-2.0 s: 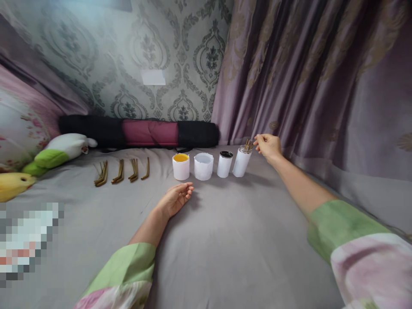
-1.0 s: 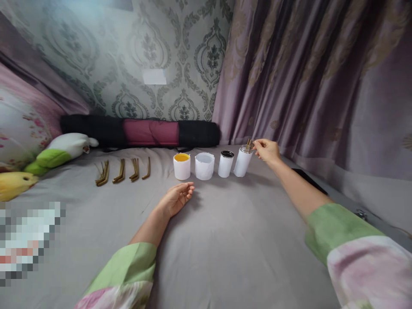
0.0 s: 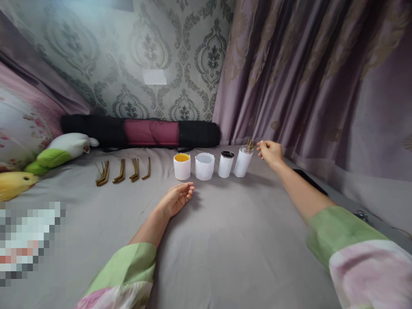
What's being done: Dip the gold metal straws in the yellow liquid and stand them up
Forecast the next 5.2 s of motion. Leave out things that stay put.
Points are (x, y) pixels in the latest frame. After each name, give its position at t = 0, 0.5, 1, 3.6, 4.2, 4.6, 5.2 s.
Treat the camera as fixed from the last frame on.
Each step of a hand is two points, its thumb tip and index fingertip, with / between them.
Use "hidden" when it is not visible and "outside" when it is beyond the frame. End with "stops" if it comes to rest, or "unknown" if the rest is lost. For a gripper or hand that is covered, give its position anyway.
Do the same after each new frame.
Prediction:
left hand: (190, 186)/(192, 184) (190, 185)/(192, 184) (189, 185)/(192, 183) (180, 181)/(180, 183) (162, 178)/(163, 177) (148, 176)/(150, 174) (147, 174)/(149, 172)
right hand: (260, 141)/(257, 145) (264, 142)/(260, 146) (262, 149)/(259, 155) unknown

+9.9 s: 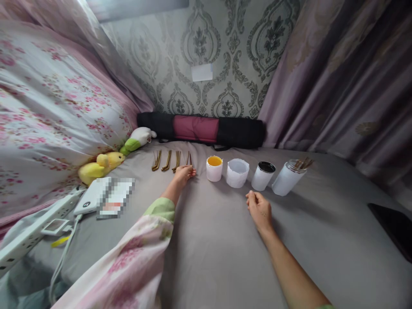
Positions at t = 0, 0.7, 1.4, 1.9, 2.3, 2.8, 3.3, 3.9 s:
gold metal straw: (191, 163) (193, 167) (196, 172) (197, 169) (203, 166) (219, 163) (229, 178) (242, 183)
left hand: (194, 167)/(193, 166) (199, 174)/(199, 171) (204, 180)/(205, 178) (207, 183)/(208, 178) (210, 185)/(213, 181) (215, 189)/(218, 183) (218, 192)/(222, 187) (218, 194)/(224, 189)

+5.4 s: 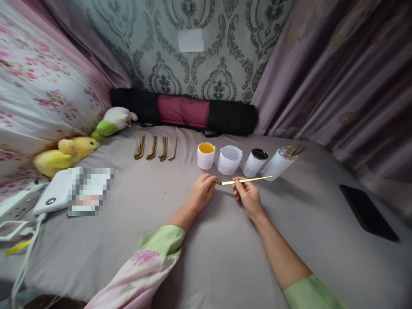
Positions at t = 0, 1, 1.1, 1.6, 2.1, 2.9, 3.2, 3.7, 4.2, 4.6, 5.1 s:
left hand: (215, 183)/(219, 179) (219, 180)/(220, 181) (218, 180)/(220, 181) (220, 182)/(223, 184) (221, 184)/(225, 185) stops
right hand: (237, 181)/(234, 180) (241, 180)/(238, 179) (241, 180)/(238, 179) (241, 180)/(237, 180) (241, 181)/(236, 181) (246, 179)/(240, 179) (253, 178)/(246, 178) (270, 178)/(260, 176) (273, 177)/(265, 176) stops

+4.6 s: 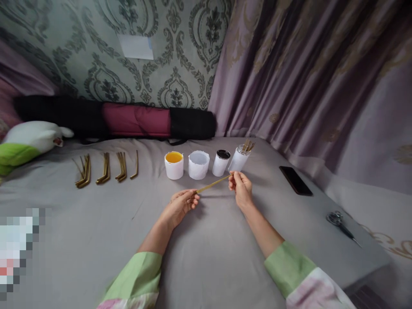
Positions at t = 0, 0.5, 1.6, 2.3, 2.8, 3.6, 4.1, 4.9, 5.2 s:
gold metal straw: (216, 182) (215, 182) (244, 166) (268, 145) (270, 138) (263, 135) (255, 139) (249, 143) (249, 144)
right hand: (236, 172)/(231, 173) (236, 172)/(231, 173) (270, 155)/(265, 157) (297, 135)/(291, 138) (308, 121)/(299, 126) (291, 113)/(282, 115) (267, 119)/(262, 122) (251, 131)/(247, 133) (250, 133)/(246, 135)

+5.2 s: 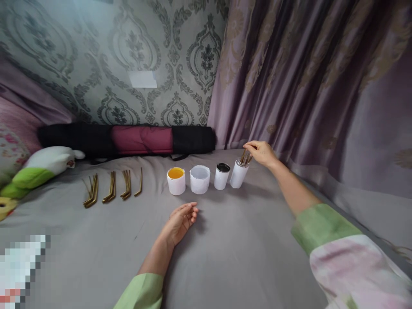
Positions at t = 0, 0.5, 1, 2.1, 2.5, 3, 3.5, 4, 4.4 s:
right hand: (246, 146)/(243, 148) (246, 148)/(243, 148) (246, 148)/(244, 149) (245, 150)/(243, 151) (246, 149)/(244, 149) (253, 145)/(250, 145) (260, 145)/(256, 146) (259, 158)/(252, 160) (236, 177)/(232, 180)

